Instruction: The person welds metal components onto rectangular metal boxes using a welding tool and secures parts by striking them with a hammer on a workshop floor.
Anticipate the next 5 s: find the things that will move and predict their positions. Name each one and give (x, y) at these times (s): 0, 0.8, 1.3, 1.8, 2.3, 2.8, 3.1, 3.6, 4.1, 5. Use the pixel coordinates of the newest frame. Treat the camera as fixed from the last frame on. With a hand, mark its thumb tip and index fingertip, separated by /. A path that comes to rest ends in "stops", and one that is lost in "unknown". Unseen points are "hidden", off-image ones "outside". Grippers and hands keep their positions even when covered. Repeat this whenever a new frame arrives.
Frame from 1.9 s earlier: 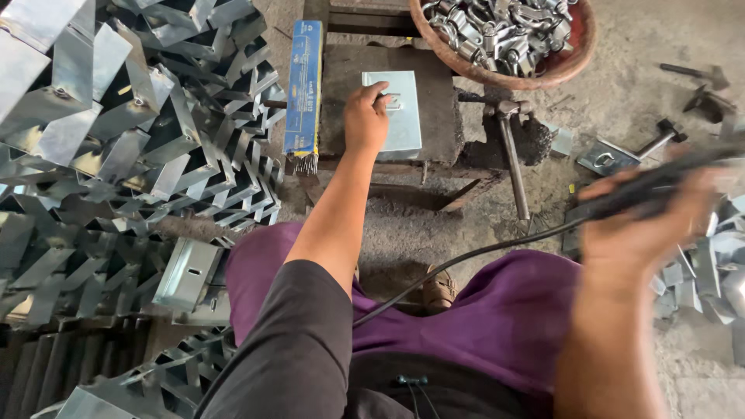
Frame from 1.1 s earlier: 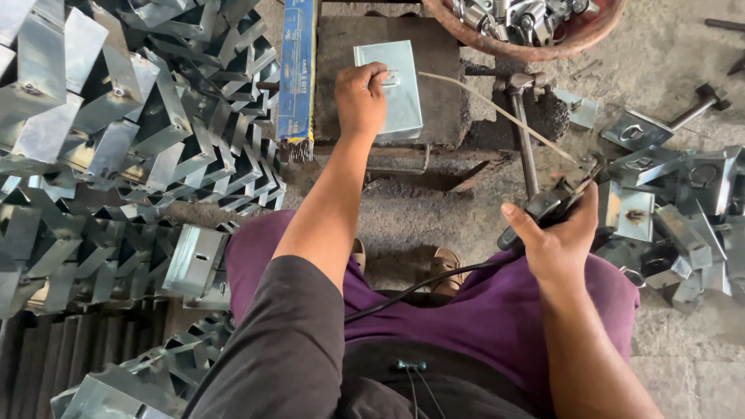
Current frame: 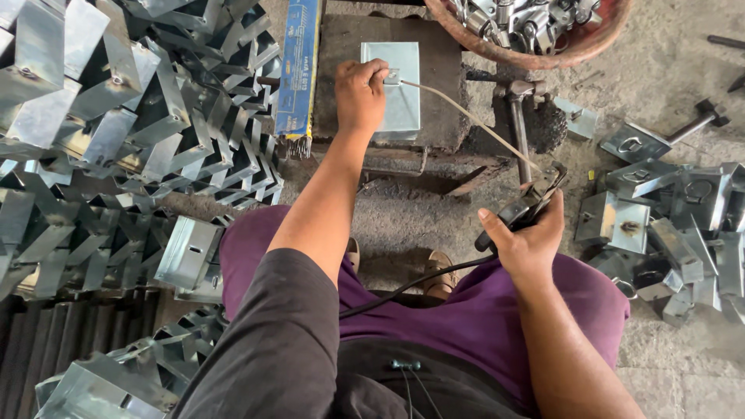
black welding electrode holder with rod: (521, 213) (521, 202) (520, 203) (516, 198) (518, 195) (533, 198) (534, 200) (553, 211) (558, 228) (587, 236)
galvanized box with ring latch: (391, 88) (389, 80) (386, 84) (389, 83) (391, 82) (386, 82) (387, 83) (387, 95) (377, 91) (409, 116)
left hand: (384, 71)/(385, 67) (373, 69)/(382, 61) (375, 70)/(378, 67) (379, 69)/(380, 65) (375, 70)/(377, 67) (377, 67)/(377, 62) (378, 69)/(378, 65) (358, 88)/(341, 76) (405, 126)/(351, 106) (366, 145)/(378, 83)
right hand: (483, 211)/(525, 192) (481, 206)/(520, 185) (482, 201)/(524, 185) (479, 205)/(517, 184) (478, 203)/(515, 182) (495, 194)/(538, 182) (495, 192)/(539, 180) (515, 195)/(556, 182) (529, 190)/(566, 182) (572, 203)/(596, 193)

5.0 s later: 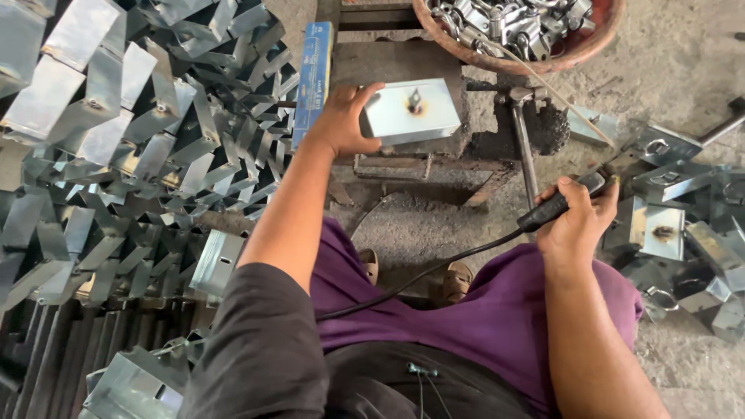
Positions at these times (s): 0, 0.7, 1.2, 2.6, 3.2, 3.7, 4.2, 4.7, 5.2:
black welding electrode holder with rod: (567, 200) (642, 329) (637, 308) (637, 308) (637, 308) (637, 308) (637, 308) (626, 335) (707, 229)
steel ball-peen hammer: (524, 142) (524, 142) (524, 142) (487, 52) (429, 100) (520, 122) (524, 103) stops
galvanized box with ring latch: (412, 113) (395, 67) (377, 62) (383, 92) (381, 92) (408, 79) (394, 114) stops
left hand: (375, 142)/(381, 85) (354, 109)/(406, 103) (350, 116)/(408, 102) (380, 110)/outside (380, 112)/outside (375, 109)/(353, 10) (361, 153)/(347, 86) (354, 148)/(351, 89) (358, 144)/(352, 87)
right hand: (567, 178)/(593, 168) (658, 318)/(638, 310) (630, 203)/(649, 197) (491, 120)/(509, 78) (446, 142)/(450, 103) (526, 163)/(527, 135) (546, 167)/(565, 146) (610, 321)/(595, 316) outside/(738, 194)

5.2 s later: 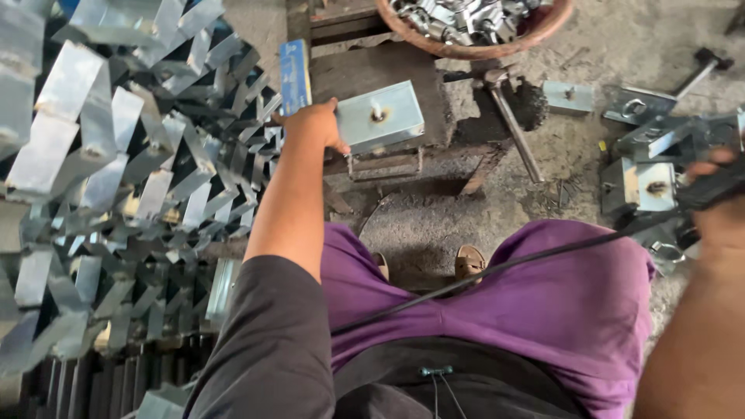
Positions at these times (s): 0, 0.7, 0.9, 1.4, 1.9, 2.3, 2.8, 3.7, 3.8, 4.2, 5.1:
black welding electrode holder with rod: (716, 186) (516, 161) (517, 157) (519, 147) (517, 148) (520, 147) (522, 147) (468, 174) (398, 202) (254, 235) (244, 226)
galvanized box with ring latch: (378, 119) (372, 105) (374, 102) (374, 102) (374, 102) (375, 102) (376, 100) (362, 87) stops
left hand: (346, 153)/(331, 96) (343, 146)/(324, 87) (341, 144)/(326, 81) (337, 141)/(325, 83) (335, 146)/(323, 83) (337, 145)/(323, 84) (339, 146)/(326, 85) (406, 182)/(389, 161) (418, 202)/(410, 179) (425, 183)/(421, 182) (425, 186)/(419, 182)
right hand: outside/(739, 144) (502, 170)/(522, 147) (500, 169)/(517, 146) (503, 167)/(518, 142) (494, 168)/(513, 144) (498, 168)/(515, 142) (501, 165)/(516, 145) (455, 194)/(488, 146) (412, 225)/(436, 170) (332, 245)/(325, 196) (337, 229)/(332, 182)

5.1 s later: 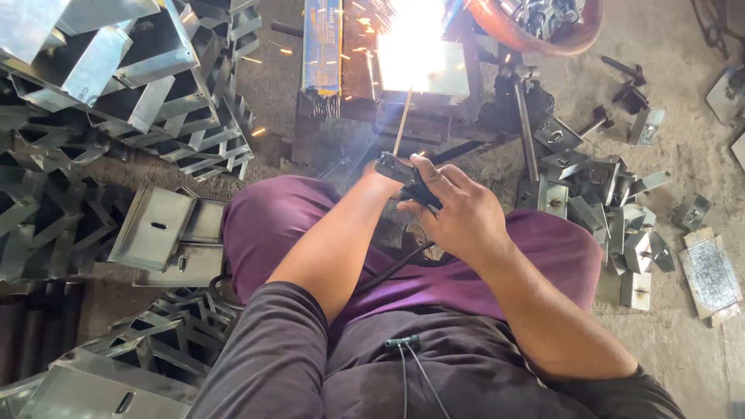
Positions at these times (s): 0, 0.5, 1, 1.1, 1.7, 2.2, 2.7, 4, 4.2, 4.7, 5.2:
black welding electrode holder with rod: (410, 182) (410, 182) (416, 180) (416, 181) (412, 190) (411, 187) (509, 167) (667, 277) stops
galvanized box with ring latch: (424, 70) (424, 70) (424, 70) (424, 70) (424, 70) (424, 70) (424, 70) (562, 131) (694, 183) hidden hidden
galvanized box with slot: (153, 228) (153, 228) (153, 228) (153, 228) (153, 228) (153, 228) (153, 228) hidden hidden hidden (138, 256)
left hand: (411, 183)/(402, 178) (417, 183)/(408, 177) (420, 184)/(411, 176) (420, 185)/(411, 177) (421, 186)/(411, 176) (418, 185)/(408, 173) (422, 185)/(415, 158) (555, 151)/(594, 108) (626, 181)/(672, 133) (303, 116)/(286, 101) (168, 249)/(154, 254)
right hand: (399, 208)/(415, 155) (403, 207)/(417, 154) (407, 208)/(423, 156) (407, 208)/(424, 155) (406, 214)/(415, 162) (405, 214)/(415, 162) (496, 170)/(514, 140) (553, 269)/(544, 275) (557, 273)/(550, 277) (586, 202)/(585, 205) (426, 179)/(427, 172)

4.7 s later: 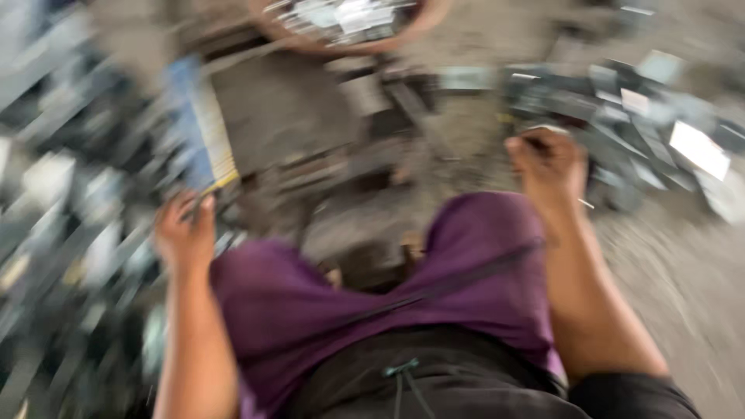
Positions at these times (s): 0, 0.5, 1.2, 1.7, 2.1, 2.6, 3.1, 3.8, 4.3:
galvanized box with slot: hidden (187, 348) (194, 311) (227, 212) (322, 170) (329, 186) (306, 150) (316, 187) (316, 187)
steel ring latch: hidden hidden hidden hidden hidden hidden hidden (360, 24) (288, 154)
left hand: (209, 206)/(196, 200) (202, 338)/(197, 344) (165, 320)/(155, 322) (215, 210)/(214, 215) (292, 187)/(305, 180) (388, 87)/(381, 71) (444, 18)/outside (362, 21)/(347, 14) (278, 136)/(283, 138)
right hand: (510, 146)/(514, 148) (308, 217)/(308, 209) (318, 199)/(316, 194) (356, 180)/(354, 174) (391, 149)/(391, 150) (376, 182)/(376, 168) (392, 162)/(388, 141) (392, 150)/(393, 139) (421, 134)/(427, 122)

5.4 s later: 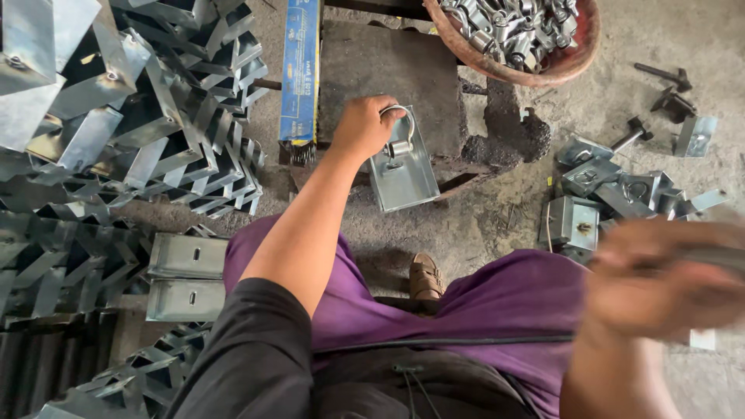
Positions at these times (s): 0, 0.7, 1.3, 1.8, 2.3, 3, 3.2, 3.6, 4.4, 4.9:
black welding electrode holder with rod: (624, 319) (624, 319) (624, 319) (624, 319) (624, 319) (624, 319) (624, 319) (614, 312) (693, 230) (598, 207)
steel ball-peen hammer: (704, 258) (659, 207) (522, 202) (535, 166) (484, 161) (526, 162) stops
galvanized box with slot: (399, 161) (398, 156) (396, 155) (389, 127) (392, 118) (408, 132) (401, 125) (407, 115) (406, 111) (399, 112)
steel ring latch: (398, 134) (397, 133) (386, 142) (421, 136) (427, 121) (414, 125) (403, 117) (409, 105) (409, 101) (403, 101)
left hand: (402, 111)/(396, 109) (403, 111)/(400, 105) (381, 120)/(377, 109) (389, 111)/(392, 101) (382, 93)/(386, 95) (412, 133)/(409, 114) (404, 115)/(401, 105) (410, 100)/(404, 94) (406, 94)/(403, 89) (396, 95)/(396, 89)
right hand: (644, 252)/(624, 233) (563, 245)/(560, 213) (492, 235)/(491, 228) (529, 199)/(548, 172) (489, 192)/(496, 167) (520, 184)/(533, 167) (543, 178)/(562, 163) (600, 299)/(589, 305) (721, 218)/(701, 200) (537, 198)/(571, 183)

